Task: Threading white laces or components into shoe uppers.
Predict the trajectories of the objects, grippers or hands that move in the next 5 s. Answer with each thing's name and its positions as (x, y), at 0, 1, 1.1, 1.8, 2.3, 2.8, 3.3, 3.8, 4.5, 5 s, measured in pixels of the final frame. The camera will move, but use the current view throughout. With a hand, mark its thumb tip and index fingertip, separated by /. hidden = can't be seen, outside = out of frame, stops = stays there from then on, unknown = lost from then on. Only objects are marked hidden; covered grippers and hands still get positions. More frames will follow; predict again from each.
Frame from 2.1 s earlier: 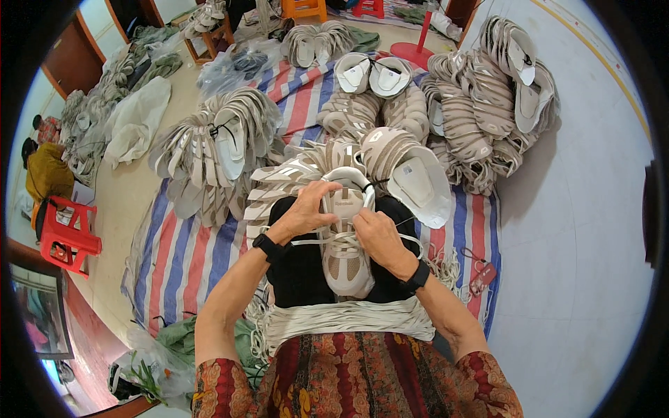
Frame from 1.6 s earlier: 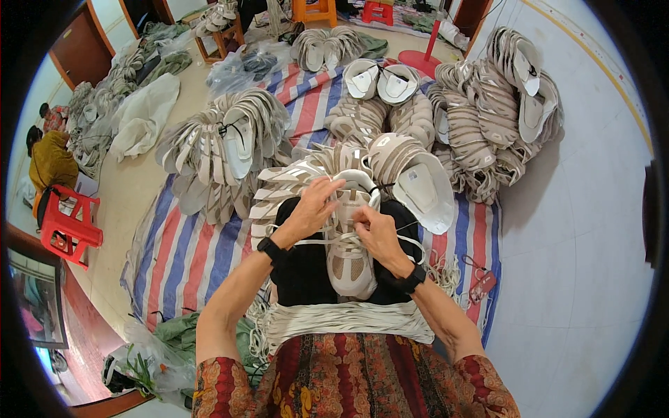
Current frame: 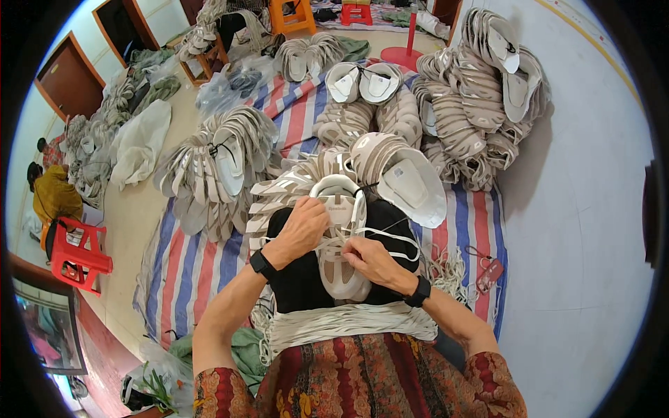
white shoelace: (339, 242) (341, 238) (341, 238) (339, 239) (340, 239) (342, 245) (346, 229) (338, 238) (340, 226) (341, 237)
left hand: (327, 226)/(324, 225) (332, 230)/(333, 227) (332, 231)/(332, 229) (331, 228)/(336, 221) (335, 225)/(334, 221) (338, 229)/(335, 226) (324, 221)/(319, 225) (324, 228)/(324, 228) (209, 221)/(210, 219) (314, 223)/(313, 216)
right hand: (348, 256)/(350, 253) (347, 231)/(349, 230) (347, 231)/(349, 230) (348, 228)/(352, 227) (350, 227)/(355, 226) (346, 227)/(351, 224) (397, 201)/(403, 192) (348, 223)/(349, 214) (424, 197)/(425, 190) (366, 268)/(354, 252)

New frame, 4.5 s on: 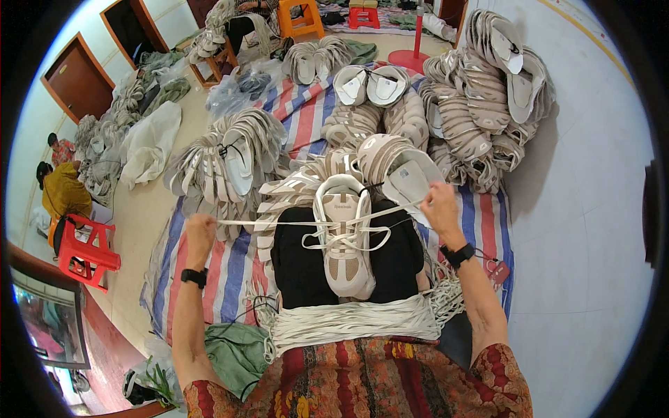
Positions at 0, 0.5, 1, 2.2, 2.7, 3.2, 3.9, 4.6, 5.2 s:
left hand: (215, 224)/(216, 222) (319, 228)/(317, 220) (317, 225)/(315, 225) (319, 228)/(320, 230) (314, 229)/(314, 219) (231, 215)/(226, 206) (302, 256)/(299, 236) (331, 241)/(320, 239) (332, 217)/(333, 210)
right hand: (427, 201)/(429, 194) (370, 271)/(358, 255) (378, 249)/(382, 238) (397, 252)/(395, 256) (398, 247)/(401, 254) (363, 243)/(366, 238) (355, 231)/(354, 221) (412, 226)/(414, 222) (358, 223)/(364, 230)

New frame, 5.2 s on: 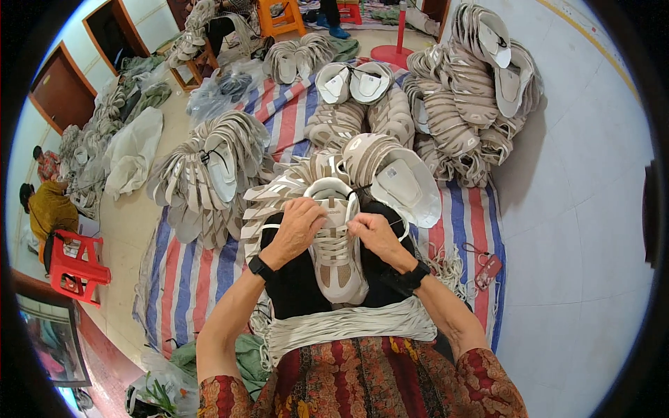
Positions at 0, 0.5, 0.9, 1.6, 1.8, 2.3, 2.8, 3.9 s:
white shoelace: (334, 240) (335, 246) (333, 254) (332, 245) stops
left hand: (322, 222)/(323, 215) (330, 203)/(326, 193) (315, 231)/(309, 227) (310, 220)/(297, 205) (306, 236)/(297, 236) (291, 244)/(288, 247) (294, 247)/(279, 219) (300, 239)/(297, 242)
right hand: (349, 227)/(355, 234) (339, 231)/(346, 218) (346, 233)/(358, 232) (355, 232)/(358, 234) (350, 237)/(353, 235) (349, 233)/(354, 234) (354, 238)/(354, 231) (360, 227)/(364, 227)

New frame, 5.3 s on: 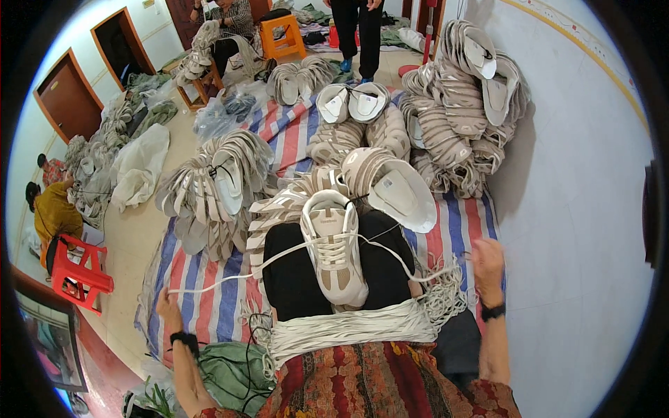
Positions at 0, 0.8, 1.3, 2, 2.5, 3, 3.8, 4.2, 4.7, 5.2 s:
beige and white shoe upper: (334, 249) (340, 252) (341, 249) (341, 251) (339, 253) (338, 251) (343, 255) (342, 251) (345, 253) (353, 252)
white shoelace: (332, 243) (340, 250) (341, 247) (342, 250) (340, 253) (334, 249) (337, 253) (336, 250) (338, 252) (347, 249)
left hand: (166, 294)/(165, 289) (340, 228)/(342, 230) (342, 228)/(344, 229) (348, 229)/(349, 233) (348, 236)/(347, 239) (303, 230)/(306, 230) (323, 243)/(324, 249) (317, 240)/(321, 244) (322, 246)/(322, 250) (335, 240)/(334, 241)
right hand: (476, 251)/(477, 243) (361, 239)/(361, 244) (358, 239)/(359, 240) (357, 238)/(359, 242) (354, 243)/(356, 247) (356, 192)/(356, 181) (333, 232)/(331, 227) (336, 239)/(327, 236) (340, 242)/(332, 238) (348, 241)/(342, 239)

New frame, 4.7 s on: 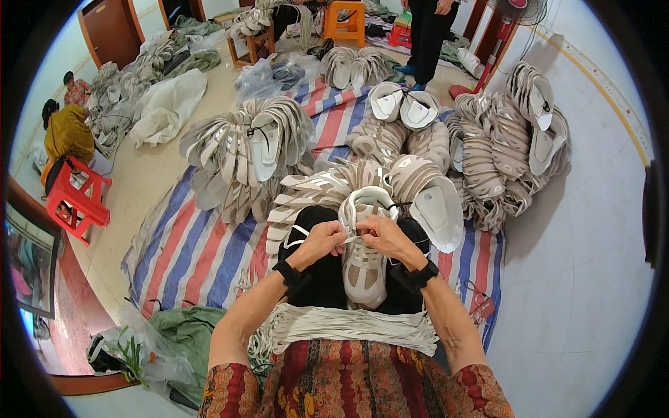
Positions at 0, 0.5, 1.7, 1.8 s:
left hand: (345, 235)/(344, 239) (358, 233)/(356, 233) (326, 252)/(332, 251) (328, 250)/(335, 247)
right hand: (366, 237)/(359, 231) (373, 238)/(368, 234) (460, 232)/(467, 223) (446, 235)/(453, 221)

